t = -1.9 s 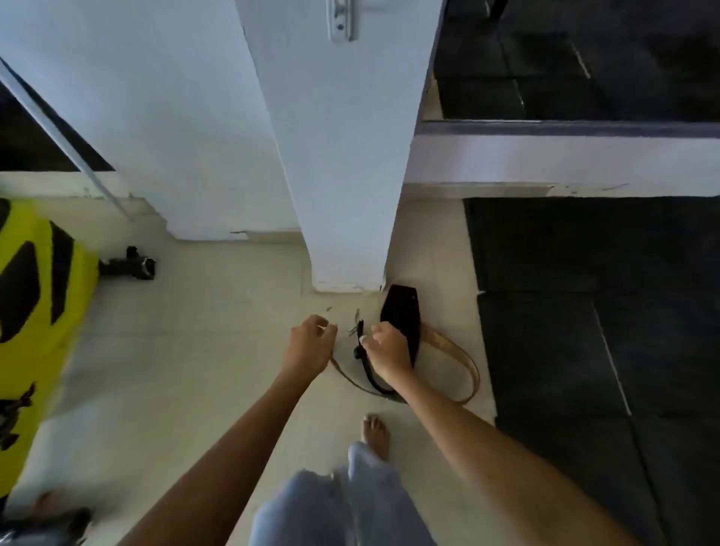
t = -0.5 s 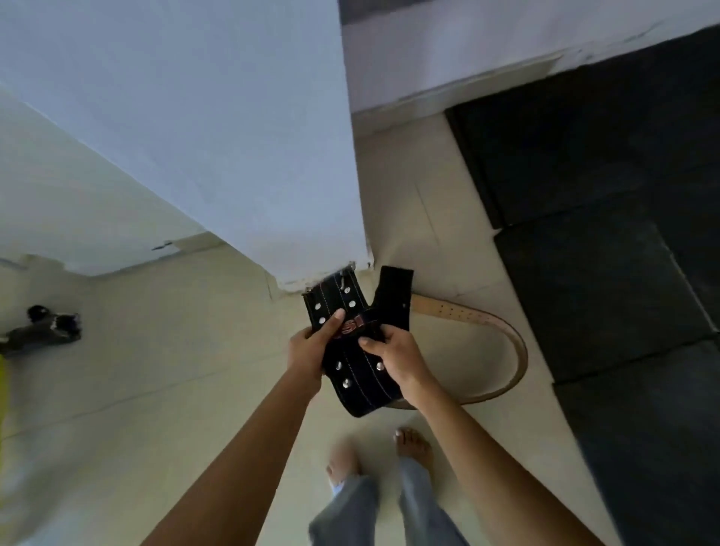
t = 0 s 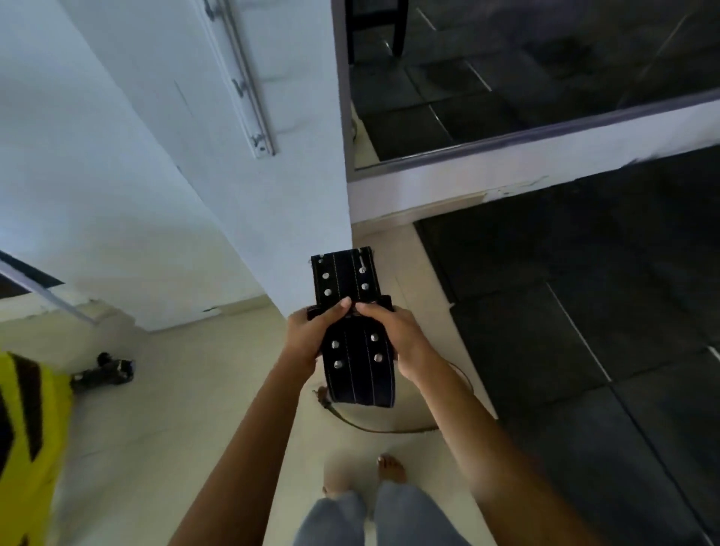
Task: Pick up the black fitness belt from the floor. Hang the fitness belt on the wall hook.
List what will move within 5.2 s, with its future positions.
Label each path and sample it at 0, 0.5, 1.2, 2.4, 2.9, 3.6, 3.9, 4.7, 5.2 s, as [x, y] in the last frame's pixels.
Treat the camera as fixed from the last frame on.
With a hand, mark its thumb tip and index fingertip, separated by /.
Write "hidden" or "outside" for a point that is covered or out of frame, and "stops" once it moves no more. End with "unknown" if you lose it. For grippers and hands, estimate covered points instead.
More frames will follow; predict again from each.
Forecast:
black USI fitness belt with red logo: [358, 371] [335, 407] [315, 403] [349, 402] [319, 416] [343, 429] [329, 437] [306, 410] [316, 368]
left hand: [351, 306]/[345, 310] [305, 291]/[301, 298] [284, 311]/[278, 312] [333, 403]/[329, 381] [245, 314]/[253, 293] [242, 352]/[274, 375] [199, 334]/[244, 385] [215, 284]/[234, 327] [185, 209]/[192, 228]
right hand: [357, 309]/[352, 311] [312, 332]/[312, 316] [293, 343]/[289, 320] [307, 332]/[306, 308] [284, 365]/[280, 322] [292, 344]/[282, 339] [274, 358]/[275, 345] [269, 343]/[277, 356] [262, 181]/[246, 214]

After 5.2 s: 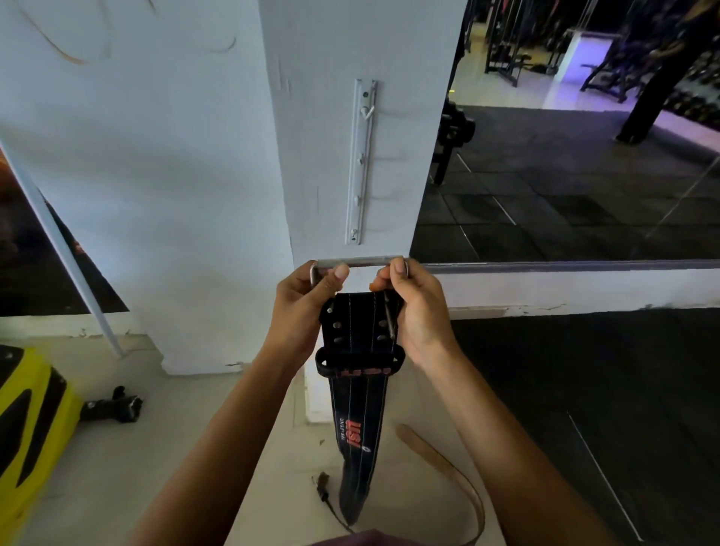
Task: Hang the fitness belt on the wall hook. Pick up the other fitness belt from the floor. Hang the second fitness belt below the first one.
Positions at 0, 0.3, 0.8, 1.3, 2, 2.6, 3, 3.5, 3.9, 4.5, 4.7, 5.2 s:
black USI fitness belt with red logo: [359, 422] [364, 348] [372, 170] outside [374, 139] stops
black Rishi Fitness belt with tan lining: [470, 495] [470, 495] [470, 495] [470, 495] [470, 495] [470, 495] [470, 495] [470, 495] [470, 495] [362, 495] [361, 452] [403, 430]
left hand: [347, 268]/[344, 280] [340, 149]/[352, 168] outside outside outside [361, 153]/[357, 139] [347, 358]/[348, 350] [337, 454]/[335, 451] [323, 498]/[321, 495] [328, 450]/[333, 458] [343, 410]/[347, 417] [388, 346]/[393, 355]
right hand: [391, 261]/[380, 279] [402, 152]/[386, 170] outside outside outside [370, 144]/[378, 121] [356, 348]/[360, 334] [343, 448]/[342, 443] [324, 497]/[329, 484] [330, 451]/[331, 455] [348, 410]/[348, 417] [401, 342]/[396, 353]

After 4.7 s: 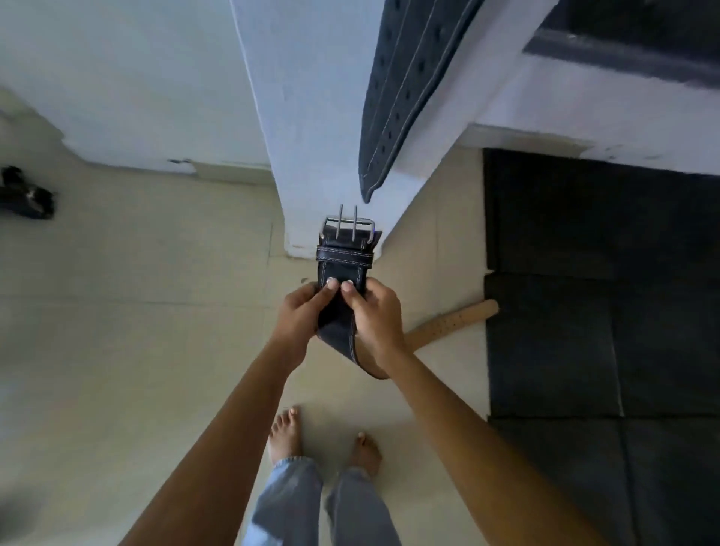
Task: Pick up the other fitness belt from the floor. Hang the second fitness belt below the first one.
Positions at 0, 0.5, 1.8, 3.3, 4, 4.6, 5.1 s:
black Rishi Fitness belt with tan lining: [360, 355] [431, 390] [412, 503] outside outside outside outside

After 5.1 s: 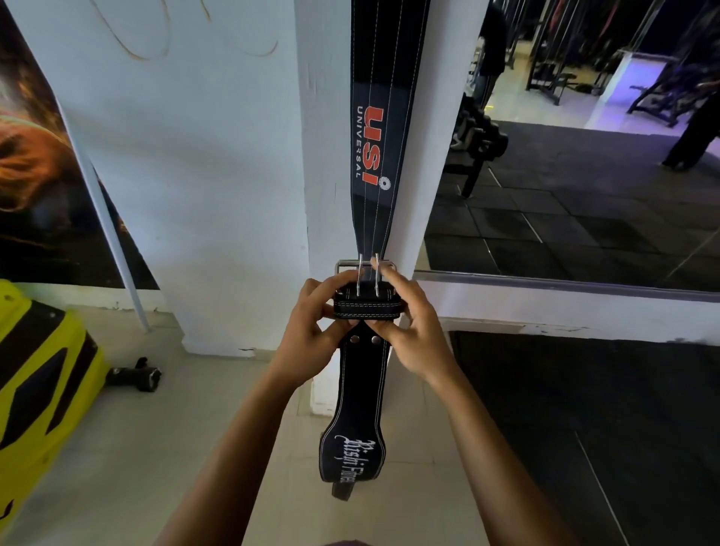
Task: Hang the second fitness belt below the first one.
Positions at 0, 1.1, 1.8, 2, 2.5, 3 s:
black Rishi Fitness belt with tan lining: [356, 433] [379, 203] outside outside outside outside
left hand: [353, 314]/[361, 272] outside outside outside outside outside
right hand: [367, 318]/[377, 263] outside outside outside outside outside

